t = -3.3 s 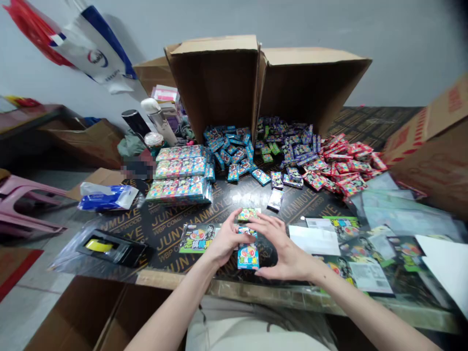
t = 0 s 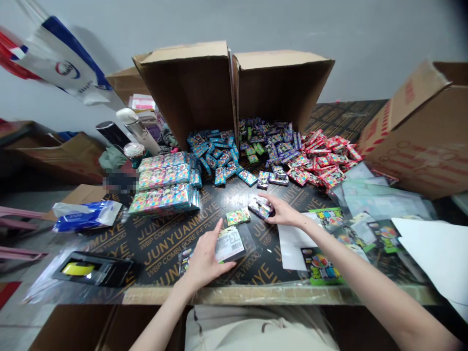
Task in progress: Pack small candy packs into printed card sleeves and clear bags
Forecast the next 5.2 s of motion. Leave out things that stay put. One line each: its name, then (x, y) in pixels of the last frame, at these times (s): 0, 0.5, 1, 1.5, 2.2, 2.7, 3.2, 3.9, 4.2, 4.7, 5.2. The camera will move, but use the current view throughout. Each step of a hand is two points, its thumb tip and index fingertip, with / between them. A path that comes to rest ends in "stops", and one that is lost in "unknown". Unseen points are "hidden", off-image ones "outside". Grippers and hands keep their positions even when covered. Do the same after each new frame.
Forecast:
printed card sleeve in clear bag: (215, 250) (210, 246) (211, 246) (222, 246) (229, 224) (207, 252) (217, 247) (218, 243) (217, 246) (214, 247) (221, 237)
purple candy pack: (260, 207) (255, 215) (253, 237) (255, 239) hidden hidden hidden hidden hidden hidden hidden
red candy pack: hidden hidden hidden hidden (297, 173) (244, 235) (257, 229) hidden hidden hidden hidden
green candy pack: (238, 216) (238, 216) (238, 216) (238, 216) (238, 216) (238, 216) (238, 216) (238, 216) (234, 215) (252, 227) (246, 223)
left hand: (231, 262)/(220, 220) (227, 258)/(216, 218) (227, 258)/(218, 215) (234, 260)/(224, 217) (243, 237)/(244, 206) (241, 226)/(228, 209) (229, 261)/(225, 218) (226, 258)/(220, 216) (226, 231)/(216, 211) (243, 247)/(233, 219) (230, 253)/(220, 212)
right hand: (268, 220)/(259, 196) (260, 230)/(255, 197) (262, 252)/(248, 217) (260, 266)/(248, 220) (299, 181)/(301, 165) (245, 262)/(244, 216) (261, 242)/(255, 218) (249, 213)/(248, 192) (247, 220)/(236, 198) (257, 243)/(251, 214) (257, 239)/(259, 200)

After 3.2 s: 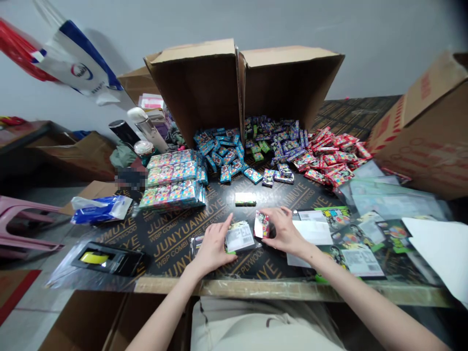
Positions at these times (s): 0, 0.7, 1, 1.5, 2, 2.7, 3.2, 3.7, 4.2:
printed card sleeve in clear bag: (223, 241) (223, 237) (223, 241) (220, 241) (226, 232) (266, 251) (272, 255) (271, 251) (273, 250)
green candy pack: (246, 200) (246, 200) (239, 211) (256, 223) (251, 219) hidden hidden hidden hidden
left hand: (234, 255)/(231, 214) (232, 252)/(225, 212) (232, 226)/(221, 207) (248, 242)/(238, 215) (236, 247)/(225, 208) (253, 219)/(255, 216) (266, 219)/(263, 218) (262, 227)/(271, 223) (263, 224)/(273, 222)
right hand: (266, 237)/(260, 214) (255, 209)/(253, 189) (252, 216)/(242, 194) (262, 238)/(256, 210) (262, 234)/(264, 197) (277, 216)/(275, 204) (282, 219)/(278, 217) (316, 214)/(311, 203) (319, 224)/(315, 228)

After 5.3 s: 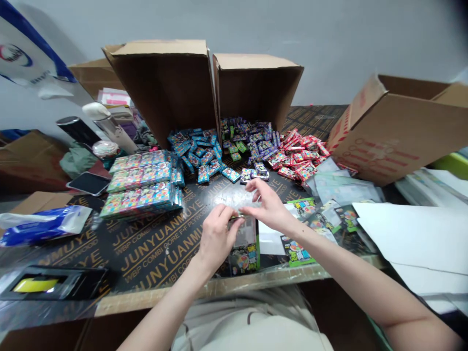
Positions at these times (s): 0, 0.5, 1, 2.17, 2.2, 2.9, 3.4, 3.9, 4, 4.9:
printed card sleeve in clear bag: (244, 244) (222, 232) (238, 219) (240, 246) (240, 246) (240, 244) (240, 244) (238, 248) (238, 248) (129, 199)
folded white paper sheet: (271, 239) (271, 239) (271, 239) (271, 239) (271, 239) (271, 239) (271, 239) (271, 239) (271, 239) (274, 218)
left hand: (240, 219)/(239, 218) (218, 253)/(238, 225) (239, 221)/(241, 203) (238, 218)/(233, 222) (239, 218)/(233, 222) (233, 224)/(239, 224) (234, 224)/(235, 226) (242, 224)/(232, 230) (243, 227)/(235, 224) (173, 207)/(164, 189)
right hand: (242, 205)/(244, 192) (294, 214)/(292, 213) (292, 215)/(291, 214) (250, 215)/(252, 196) (250, 215)/(252, 197) (257, 234)/(249, 223) (238, 209)/(245, 213) (233, 218)/(244, 218) (234, 216)/(239, 211) (283, 209)/(287, 211)

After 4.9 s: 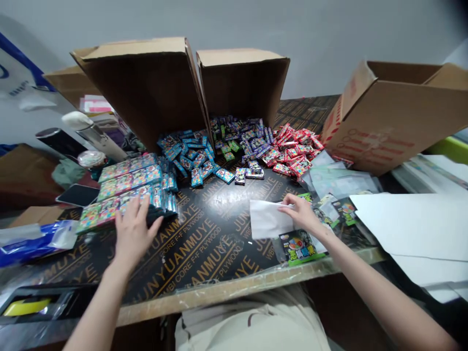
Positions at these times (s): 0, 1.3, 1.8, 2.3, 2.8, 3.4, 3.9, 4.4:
folded white paper sheet: (269, 218) (235, 228) (240, 233) (250, 256) (253, 241) (265, 239) (271, 237) (273, 225)
printed card sleeve in clear bag: (300, 200) (300, 200) (300, 200) (300, 200) (300, 200) (300, 200) (300, 200) (289, 196)
printed card sleeve in clear bag: (306, 245) (306, 245) (306, 245) (306, 245) (306, 245) (333, 211) (299, 241) (299, 241)
left hand: (164, 215)/(153, 197) (218, 235)/(204, 220) (221, 231)/(220, 233) (241, 246)/(237, 246) (231, 225)/(228, 231) unknown
right hand: (278, 208)/(283, 210) (253, 232)/(249, 221) (258, 225)/(258, 229) (250, 241)/(251, 241) (286, 228)/(288, 215) (341, 182)/(340, 182) (276, 213)/(275, 206) (280, 192)/(284, 191)

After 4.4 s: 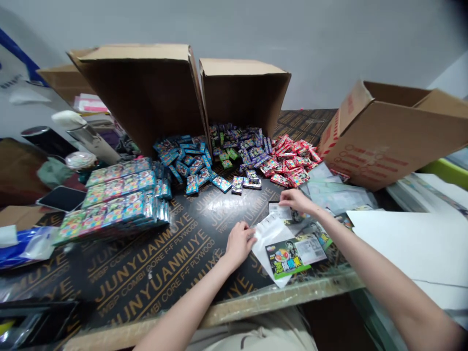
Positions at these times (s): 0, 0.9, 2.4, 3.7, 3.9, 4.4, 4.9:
folded white paper sheet: (271, 241) (272, 243) (255, 246) stops
printed card sleeve in clear bag: (288, 211) (290, 192) (199, 299) (214, 259) (216, 270) (211, 279) (216, 284)
left hand: (256, 240)/(257, 234) (254, 240)/(258, 234) (217, 288)/(231, 260) (216, 264)/(219, 247) (216, 248)/(215, 231) (205, 244)/(208, 239) (214, 253)/(215, 250)
right hand: (279, 205)/(282, 204) (291, 175)/(291, 176) (222, 277)/(228, 258) (227, 250)/(224, 238) (230, 230)/(227, 225) (232, 235)/(225, 231) (233, 247)/(227, 248)

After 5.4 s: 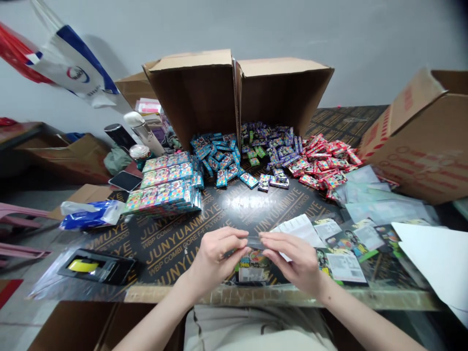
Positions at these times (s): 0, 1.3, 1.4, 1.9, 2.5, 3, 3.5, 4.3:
printed card sleeve in clear bag: (253, 259) (191, 243) (191, 243) (196, 244) (208, 241) (215, 236) (214, 247) (209, 246)
blue candy pack: (249, 180) (223, 192) (215, 222) (243, 233) (244, 237) (239, 228) hidden hidden
purple candy pack: (264, 182) (264, 182) (264, 182) (264, 182) (264, 182) (264, 182) (249, 205) (255, 207)
left hand: (248, 249)/(252, 252) (199, 230)/(197, 222) (209, 223)/(213, 221) (223, 262)/(220, 224) (218, 254)/(215, 217) (222, 249)/(218, 213) (226, 266)/(236, 228) (226, 252)/(225, 216)
right hand: (269, 251)/(261, 242) (234, 201)/(234, 189) (228, 219)/(226, 208) (249, 247)/(241, 220) (251, 255)/(244, 221) (251, 224)/(248, 201) (264, 209)/(241, 194) (257, 219)/(254, 192)

